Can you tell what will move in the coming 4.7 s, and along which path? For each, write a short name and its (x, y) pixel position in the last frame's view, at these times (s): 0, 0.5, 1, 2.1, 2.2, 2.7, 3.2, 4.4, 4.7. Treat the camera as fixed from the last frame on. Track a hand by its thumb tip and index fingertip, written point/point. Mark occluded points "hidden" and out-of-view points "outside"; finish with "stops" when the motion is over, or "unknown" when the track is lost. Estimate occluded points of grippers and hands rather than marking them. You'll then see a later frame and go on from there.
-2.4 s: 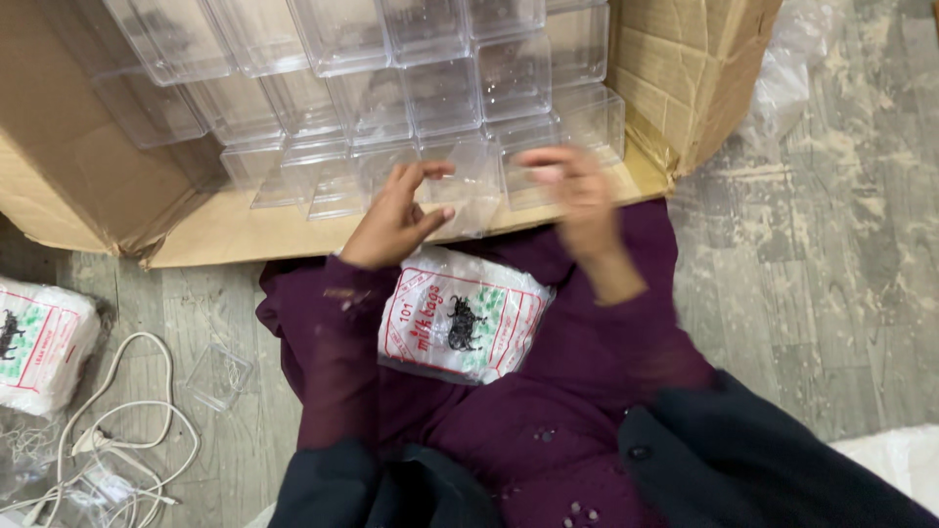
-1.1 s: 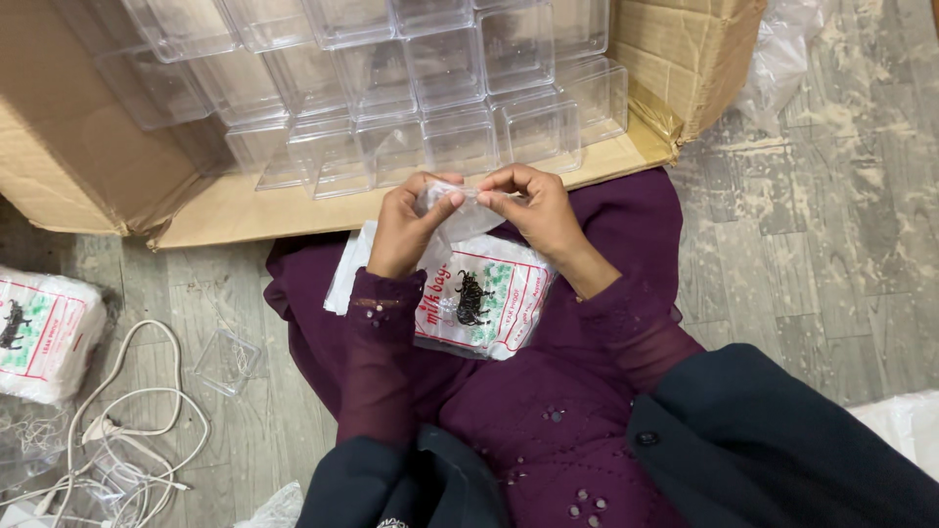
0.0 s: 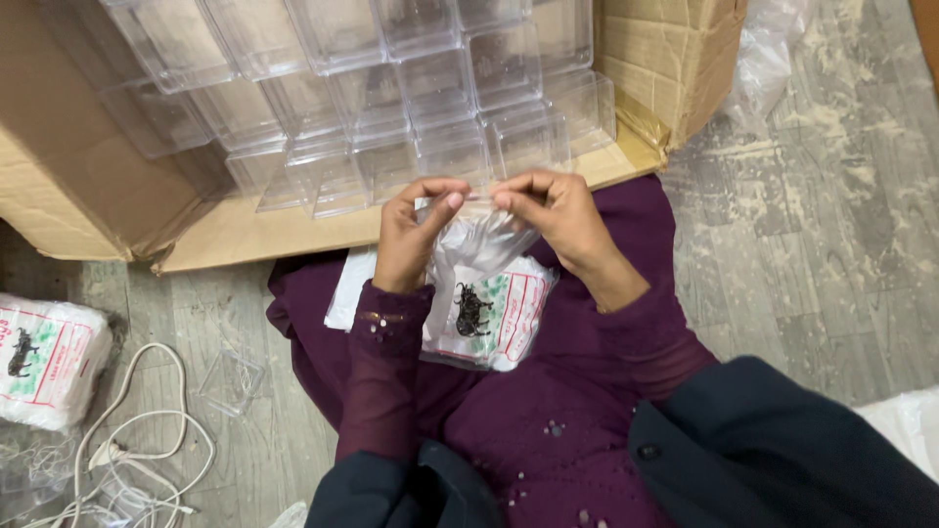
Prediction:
thin clear plastic bag: (478, 239) (475, 246) (498, 254) (551, 239) (545, 231) (759, 159) (752, 154) hidden hidden
clear plastic box: (528, 148) (528, 148) (528, 148) (545, 209) (548, 209) (766, 162) (757, 150) hidden hidden
thin clear plastic bag: hidden hidden hidden hidden hidden (503, 228) (482, 264) (484, 262) (488, 239)
left hand: (460, 202)/(464, 190) (458, 200)/(470, 191) (441, 193)/(458, 211) (501, 183)/(499, 184) (507, 174)/(506, 175) (504, 208)/(504, 183) (473, 233)/(476, 223) (477, 230)/(477, 214) (492, 213)/(497, 193)
right hand: (503, 201)/(497, 193) (507, 198)/(497, 190) (568, 198)/(560, 224) (581, 179)/(568, 179) (588, 177)/(556, 189) (810, 178)/(793, 171) (787, 175)/(770, 178) (675, 163)/(684, 141) (671, 171)/(671, 156)

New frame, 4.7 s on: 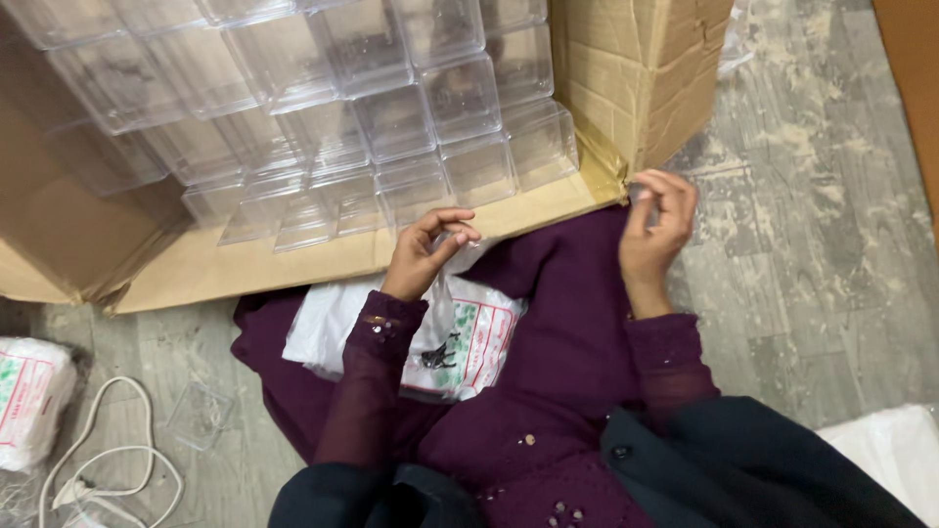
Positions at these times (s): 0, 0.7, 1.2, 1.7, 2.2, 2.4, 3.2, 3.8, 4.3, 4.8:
thin clear plastic bag: (461, 261) (461, 260) (448, 265) (461, 261) (469, 256) (453, 252) (463, 226) (472, 247) (476, 269) (674, 147)
clear plastic box: (415, 194) (415, 194) (415, 194) (415, 194) (415, 194) (415, 194) (446, 213) (455, 232) (467, 250) (679, 158)
left hand: (464, 236)/(469, 215) (432, 250)/(434, 251) (402, 233)/(405, 220) (430, 224)/(441, 214) (428, 234)/(440, 244) (398, 231)/(410, 238) (403, 205)/(411, 202) (417, 211)/(422, 210) (433, 192)/(442, 187) (485, 298)/(493, 289)
right hand: (643, 191)/(643, 175) (477, 224)/(472, 226) (480, 231)/(467, 228) (481, 227)/(469, 215) (486, 209)/(483, 226) (507, 204)/(499, 226) (495, 180)/(484, 174) (498, 184)/(491, 173) (503, 217)/(467, 212) (749, 163)/(723, 141)

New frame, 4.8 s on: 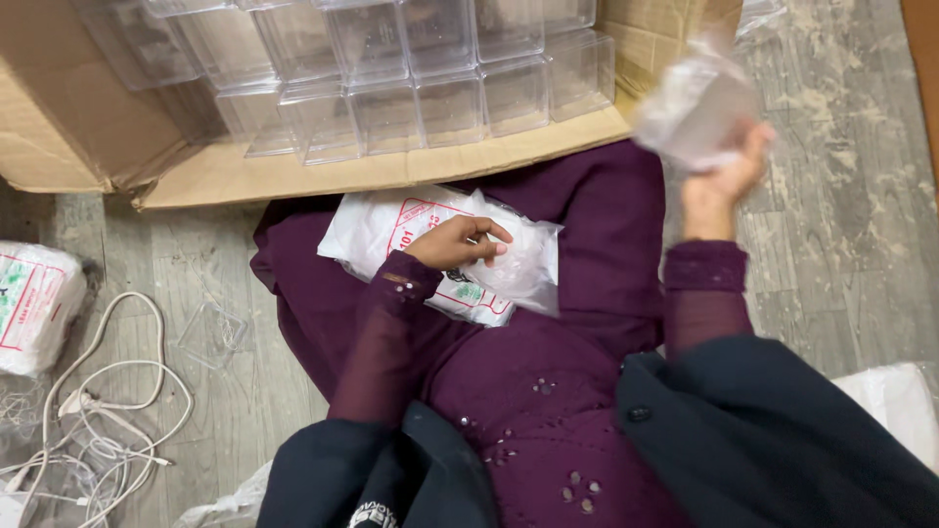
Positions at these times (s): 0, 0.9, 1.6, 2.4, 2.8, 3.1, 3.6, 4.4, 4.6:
thin clear plastic bag: (516, 261) (436, 169) (498, 140) (478, 165) (484, 254) (492, 220) (478, 128) (487, 201) (490, 235)
clear plastic box: (450, 111) (450, 111) (450, 111) (450, 111) (450, 111) (450, 111) (459, 117) (475, 187) (479, 185)
left hand: (501, 246)/(508, 240) (369, 144)/(385, 140) (422, 179)/(414, 151) (439, 185)/(439, 188) (402, 233)/(400, 245) (426, 158)/(414, 172) (411, 116)/(422, 88) (435, 180)/(439, 167) (463, 135)/(460, 142)
right hand: (769, 126)/(744, 106) (463, 182)/(447, 135) (465, 144)/(457, 142) (492, 121)/(483, 116) (585, 228)/(560, 252) (510, 157)/(495, 155) (497, 82)/(501, 68) (511, 177)/(519, 170) (508, 178)/(476, 191)

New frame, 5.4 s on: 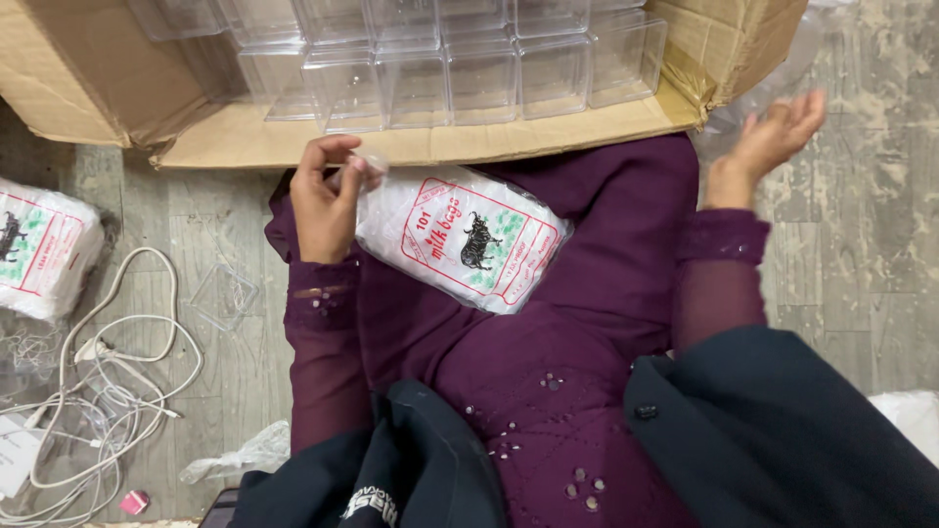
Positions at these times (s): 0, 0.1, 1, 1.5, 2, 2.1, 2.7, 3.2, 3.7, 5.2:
thin clear plastic bag: (367, 173) (393, 169) (445, 176) (485, 105) (490, 163) (491, 163) (509, 129) (482, 133) (539, 165) (497, 186)
clear plastic box: (483, 85) (483, 85) (483, 85) (485, 91) (490, 150) (490, 154) (509, 134) (482, 137) (542, 162) (514, 137)
left hand: (360, 162)/(353, 145) (383, 159)/(381, 141) (382, 148)/(401, 172) (440, 92)/(449, 67) (440, 138)/(446, 137) (438, 143)/(444, 151) (456, 72)/(451, 62) (413, 72)/(421, 64) (435, 74)/(449, 62) (469, 113)/(479, 118)
right hand: (787, 96)/(814, 82) (717, 84)/(732, 61) (504, 151)/(498, 189) (527, 91)/(517, 57) (533, 131)/(527, 126) (530, 133)/(524, 131) (579, 82)/(554, 58) (540, 112)/(556, 74) (578, 103)/(581, 94) (561, 114)/(543, 116)

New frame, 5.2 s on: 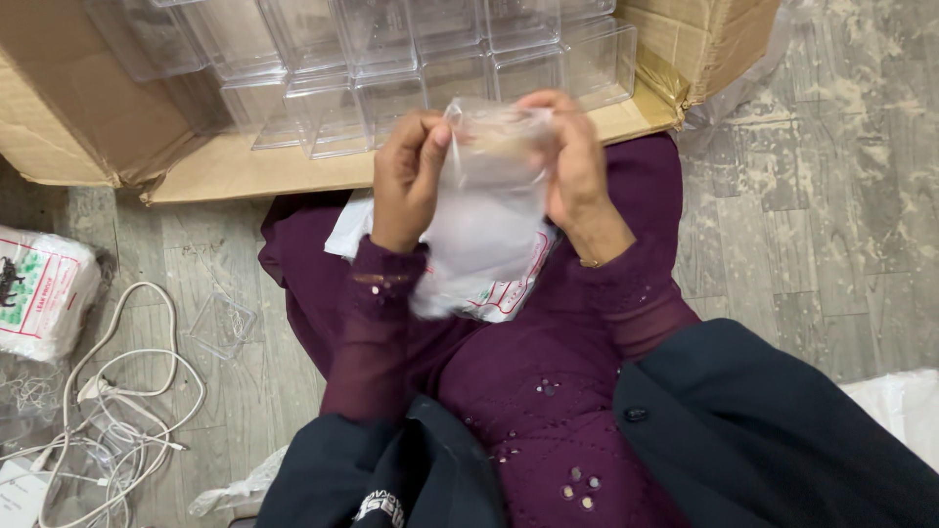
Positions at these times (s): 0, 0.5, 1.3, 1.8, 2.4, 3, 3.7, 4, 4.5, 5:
thin clear plastic bag: (484, 198) (571, 168) (758, 72) hidden hidden hidden hidden hidden hidden hidden
clear plastic box: (496, 150) (588, 140) (758, 76) hidden hidden hidden hidden hidden hidden hidden
clear plastic box: (332, 122) (332, 122) (332, 122) (332, 122) (330, 123) (383, 124) (388, 124) (389, 122) (382, 103) (382, 103)
clear plastic box: hidden hidden (522, 13) (522, 13) (522, 13) (522, 13) (513, 21) (505, 88) (468, 110) (468, 110)
clear plastic box: hidden hidden hidden hidden hidden hidden (369, 52) (369, 52) (365, 57) (327, 60)
left hand: (449, 130)/(461, 134) (442, 100)/(444, 89) (421, 172)/(424, 166) (331, 148)/(285, 112) (318, 129)/(278, 109) (375, 148)/(339, 114) (389, 148)/(369, 134) (389, 148)/(370, 132) (359, 64)/(321, 42) (330, 75)/(287, 37)
right hand: (542, 123)/(524, 127) (637, 132)/(625, 126) (785, 78)/(766, 69) (694, 71)/(703, 48) (558, 98)/(589, 47) (466, 124)/(473, 75) (532, 21)/outside (527, 110)/(550, 56) unknown

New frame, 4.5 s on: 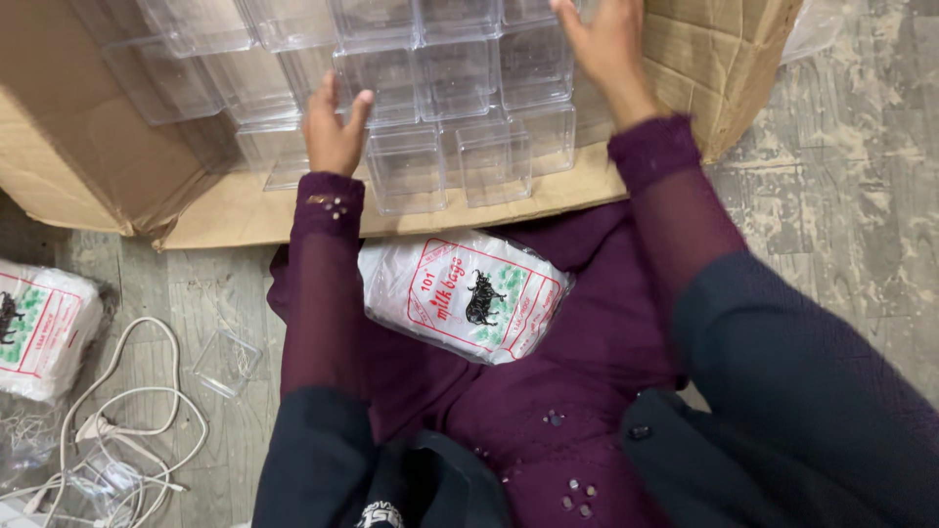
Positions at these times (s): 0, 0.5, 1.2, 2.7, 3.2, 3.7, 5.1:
clear plastic box: hidden (561, 16) (587, 66) (550, 147) stops
clear plastic box: (376, 88) (339, 95) (414, 188) (407, 182) (407, 182) (407, 182) (417, 179)
thin clear plastic bag: hidden hidden hidden (397, 238) (445, 239) (439, 230) (436, 174)
left hand: (369, 94)/(331, 72) (341, 108)/(298, 70) (405, 211)/(363, 160) (372, 226)/(364, 222) (431, 234)/(436, 224) (423, 223)/(426, 236) (364, 139)/(355, 159)

